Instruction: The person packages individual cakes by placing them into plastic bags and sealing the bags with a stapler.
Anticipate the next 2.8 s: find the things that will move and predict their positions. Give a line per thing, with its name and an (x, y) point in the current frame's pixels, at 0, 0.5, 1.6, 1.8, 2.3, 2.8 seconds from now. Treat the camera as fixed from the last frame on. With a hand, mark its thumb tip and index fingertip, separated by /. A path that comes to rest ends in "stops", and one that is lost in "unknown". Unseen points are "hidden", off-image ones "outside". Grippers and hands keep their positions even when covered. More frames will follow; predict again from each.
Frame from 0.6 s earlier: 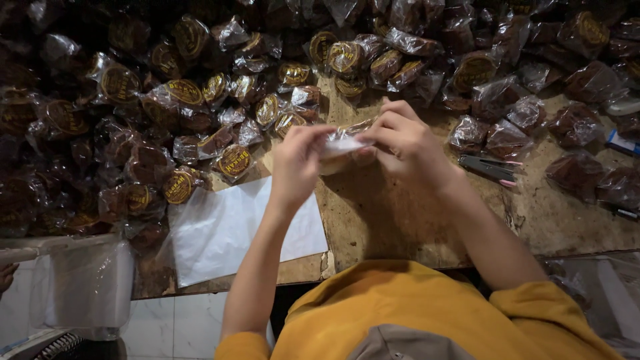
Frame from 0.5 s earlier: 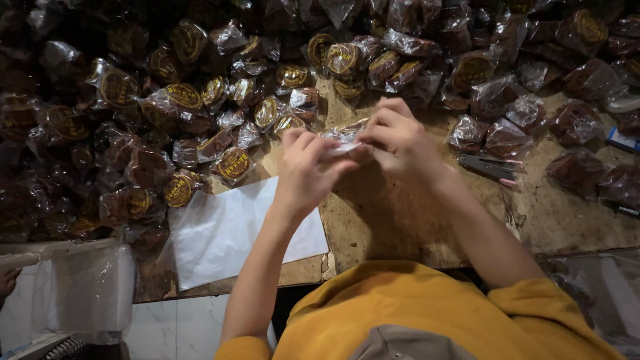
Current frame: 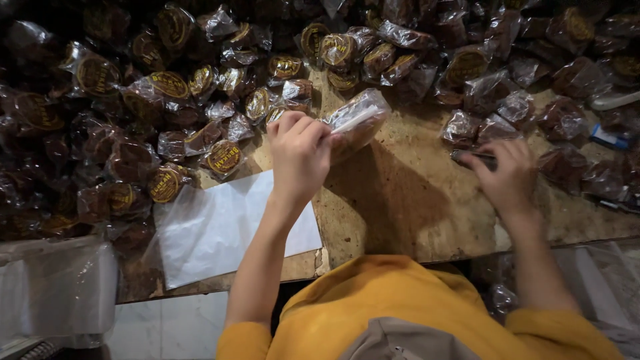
clear plastic bag of cakes: (345, 125) (364, 142) (342, 150) (345, 142) (381, 180) (569, 335)
gray and pink stapler: (476, 160) (457, 142) (356, 159) (403, 165) (419, 163) (429, 163)
left hand: (329, 133)/(326, 140) (363, 158)/(353, 167) (346, 183)/(318, 162) (352, 169)/(306, 138) (383, 193)/(350, 168) (326, 228)/(297, 204)
right hand: (460, 160)/(478, 153) (441, 142)/(452, 132) (340, 164)/(345, 162) (412, 178)/(381, 151) (432, 162)/(423, 138) (605, 328)/(624, 313)

